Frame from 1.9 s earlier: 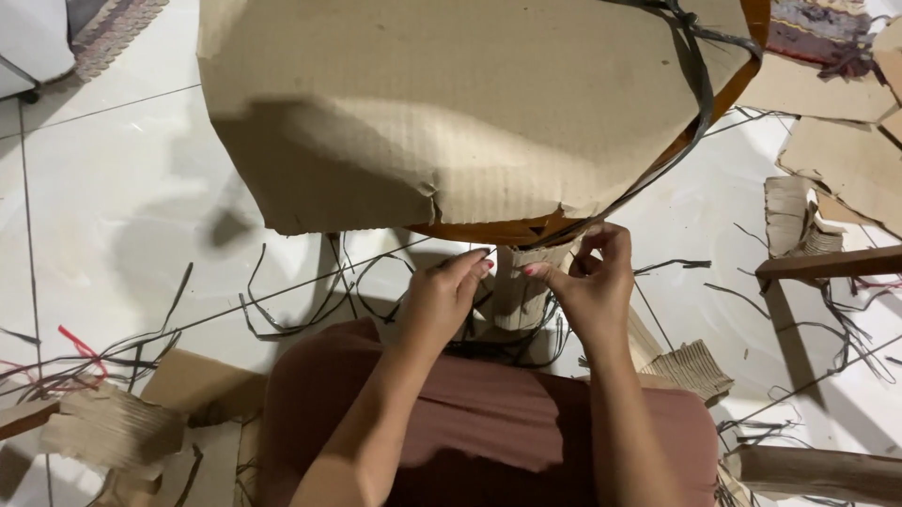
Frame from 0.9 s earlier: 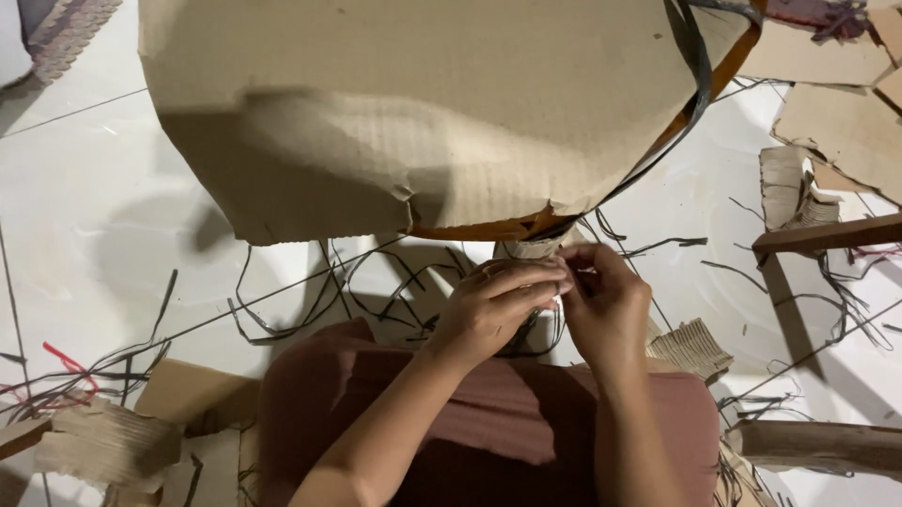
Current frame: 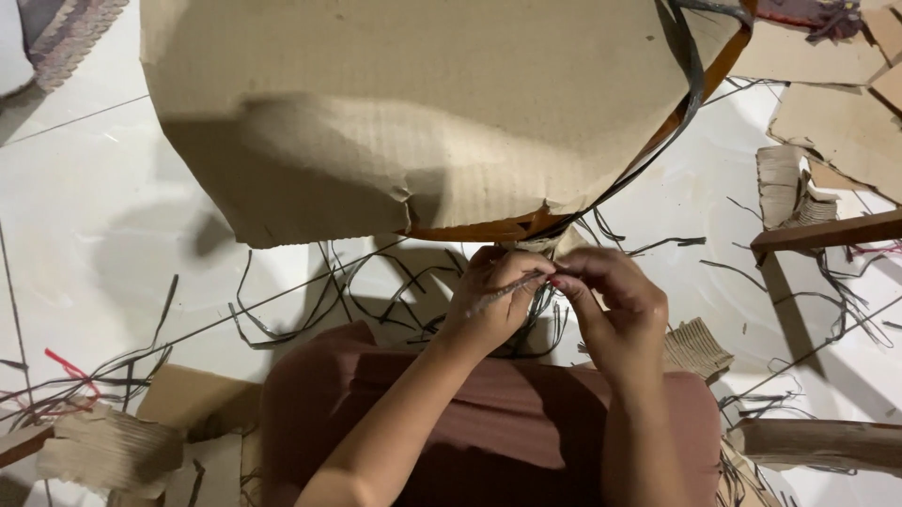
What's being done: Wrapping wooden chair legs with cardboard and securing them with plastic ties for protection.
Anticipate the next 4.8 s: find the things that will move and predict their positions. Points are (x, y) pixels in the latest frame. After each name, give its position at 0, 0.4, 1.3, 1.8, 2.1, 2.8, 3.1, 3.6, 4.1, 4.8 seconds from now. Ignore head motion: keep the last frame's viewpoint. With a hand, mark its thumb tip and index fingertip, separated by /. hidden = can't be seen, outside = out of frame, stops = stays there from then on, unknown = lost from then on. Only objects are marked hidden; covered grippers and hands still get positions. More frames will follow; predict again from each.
black plastic tie: (533, 279) (551, 280) (544, 279) (542, 270) (546, 266) (531, 270) (511, 266) (505, 277) (518, 269) (535, 275)
left hand: (545, 267)/(551, 269) (548, 269)/(555, 271) (539, 262)/(555, 270) (533, 261)/(547, 256) (539, 260)/(547, 259) (531, 286)/(531, 271) (503, 281)/(501, 281) (490, 277)/(496, 281) (472, 251)/(472, 258) (519, 268)/(518, 260)
right hand: (554, 278)/(564, 261) (583, 282)/(584, 297) (558, 268)/(545, 280) (555, 265)/(539, 285) (552, 262)/(562, 278) (541, 278)/(538, 280) (522, 275)/(523, 272) (502, 302)/(511, 303) (537, 301)/(529, 303) (538, 302)/(540, 304)

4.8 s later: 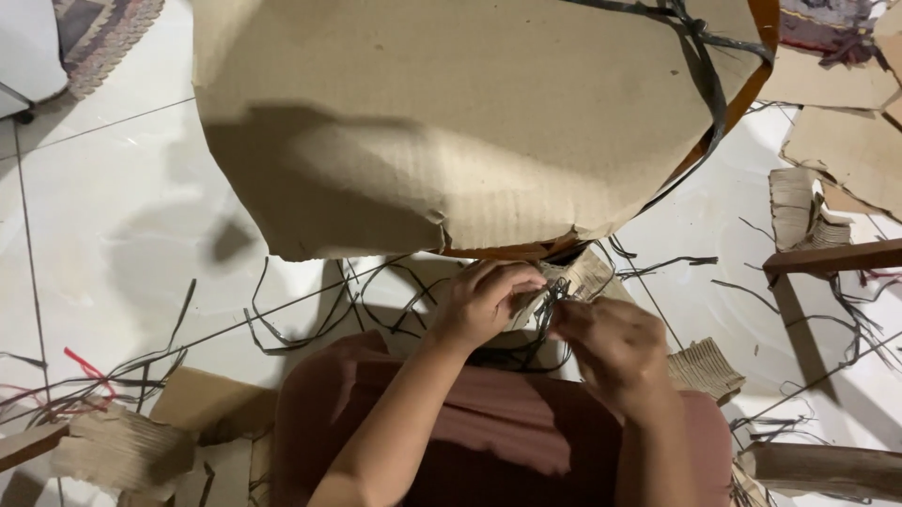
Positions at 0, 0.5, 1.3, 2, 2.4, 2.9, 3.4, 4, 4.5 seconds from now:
black plastic tie: (552, 292) (551, 288) (541, 277) (536, 277) (530, 277) (526, 279) (534, 277) (561, 287) (561, 287)
left hand: (537, 284)/(537, 277) (543, 297)/(546, 290) (528, 270)/(538, 267) (526, 290)/(540, 285) (524, 280)/(512, 271) (522, 294)/(495, 247) (503, 265)/(477, 255) (544, 409)/(528, 416) (558, 382)/(534, 370)
right hand: (557, 319)/(560, 321) (541, 322)/(536, 319) (562, 281)/(544, 289) (543, 278)/(537, 277) (543, 282)/(534, 286) (530, 286)/(527, 288) (564, 288)/(579, 289) (567, 318)/(583, 335) (569, 308)/(575, 318)

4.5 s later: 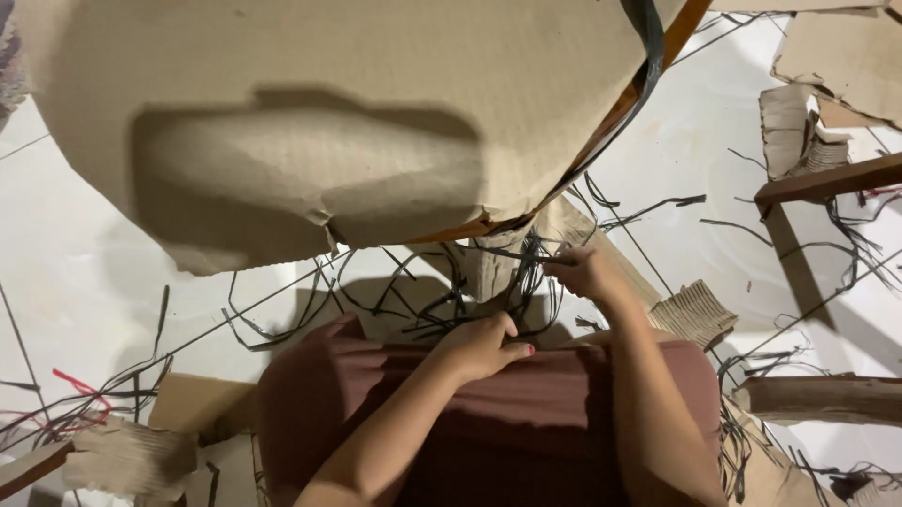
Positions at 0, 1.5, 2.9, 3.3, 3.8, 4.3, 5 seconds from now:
black plastic tie: hidden (541, 276) (531, 231) (532, 240) (517, 269) (513, 272) (507, 278)
left hand: (533, 347)/(511, 336) (528, 361)/(511, 343) (456, 243)/(455, 248) (437, 235)/(450, 241) (503, 270)/(513, 264) (488, 273)/(506, 273) (490, 277)/(499, 275)
right hand: (545, 267)/(553, 276) (545, 276)/(540, 268) (535, 217)/(531, 221) (544, 228)/(535, 234) (547, 288)/(525, 281) (510, 301)/(505, 288) (519, 272)/(511, 269)

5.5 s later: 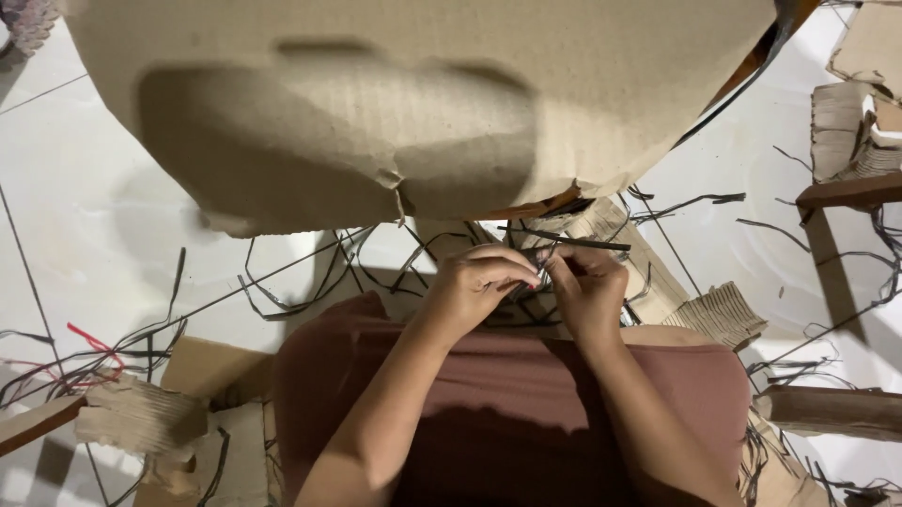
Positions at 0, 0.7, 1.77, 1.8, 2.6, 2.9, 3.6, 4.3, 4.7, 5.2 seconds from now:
black plastic tie: (543, 268) (540, 267) (542, 267) (543, 265) (525, 254) (519, 252) (521, 256) (517, 258) (511, 255) (524, 247)
left hand: (532, 274)/(542, 280) (528, 278)/(537, 284) (499, 227)/(497, 227) (500, 227)/(497, 229) (503, 224)/(500, 226) (495, 228)/(491, 224) (515, 236)/(514, 236) (513, 234)/(525, 244) (508, 251)/(512, 257) (520, 246)/(517, 247)
right hand: (535, 246)/(543, 254) (542, 257)/(535, 271) (580, 288)/(558, 285) (582, 285)/(560, 287) (548, 291)/(527, 282) (548, 276)/(527, 268) (542, 279)/(522, 271) (514, 291)/(507, 288) (511, 273)/(515, 265) (525, 256)/(518, 261)

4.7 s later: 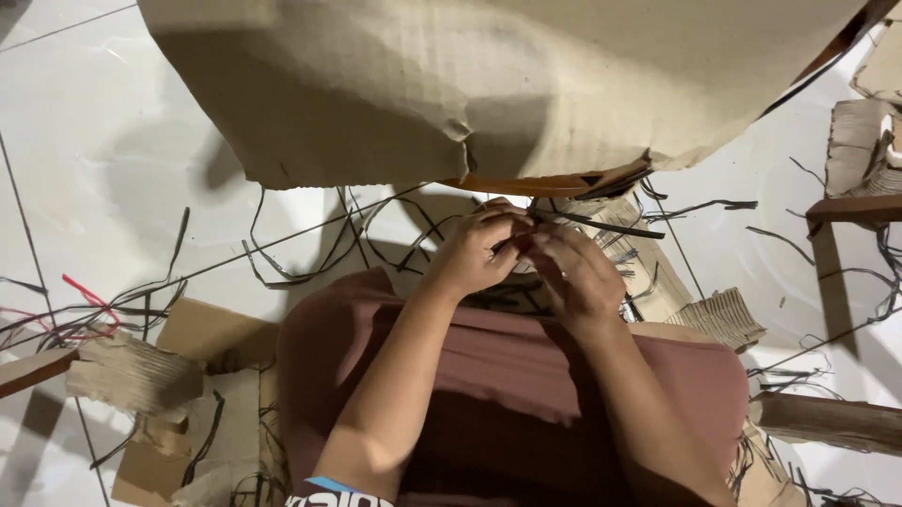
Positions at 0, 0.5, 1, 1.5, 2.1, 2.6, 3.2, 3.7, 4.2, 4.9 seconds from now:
left hand: (528, 233)/(533, 239) (544, 228)/(539, 228) (530, 237)/(523, 217) (534, 236)/(511, 212) (533, 244)/(508, 214) (535, 243)/(510, 206) (526, 247)/(502, 215) (513, 233)/(488, 208) (506, 272)/(501, 274) (517, 346)/(512, 348)
right hand: (532, 254)/(537, 246) (547, 238)/(540, 243) (550, 233)/(538, 234) (545, 237)/(538, 236) (541, 241)/(540, 242) (537, 243)/(537, 243) (523, 256)/(540, 241) (555, 249)/(582, 257) (574, 267)/(586, 265) (543, 280)/(547, 275)

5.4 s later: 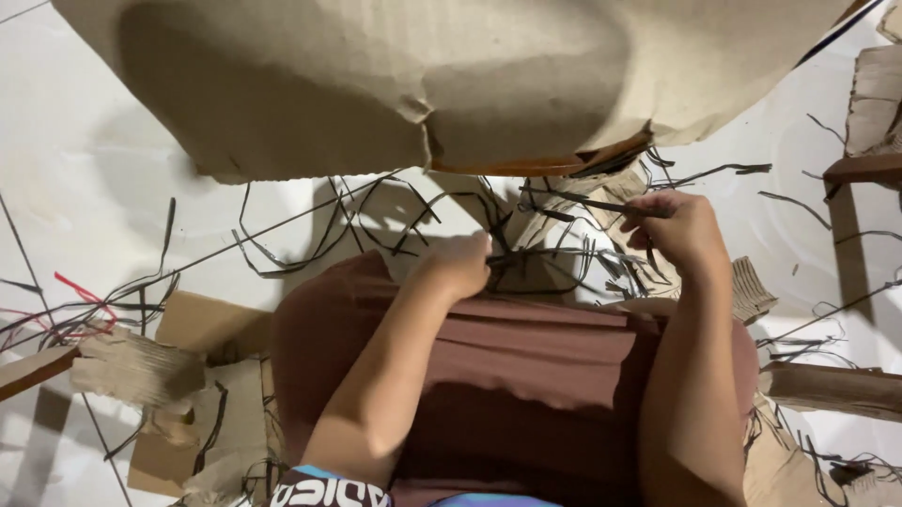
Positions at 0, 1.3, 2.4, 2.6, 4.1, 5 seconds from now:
black plastic tie: (552, 252) (542, 256) (556, 241) (541, 235) (535, 254) (550, 235)
left hand: (490, 272)/(481, 249) (496, 255)/(505, 268) (551, 237)/(555, 230) (538, 227)/(538, 220) (471, 186)/(489, 212) (537, 227)/(523, 216)
right hand: (639, 221)/(632, 206) (573, 234)/(568, 231) (561, 248)/(561, 245) (552, 243)/(543, 242) (564, 240)/(558, 238) (572, 239)/(568, 234)

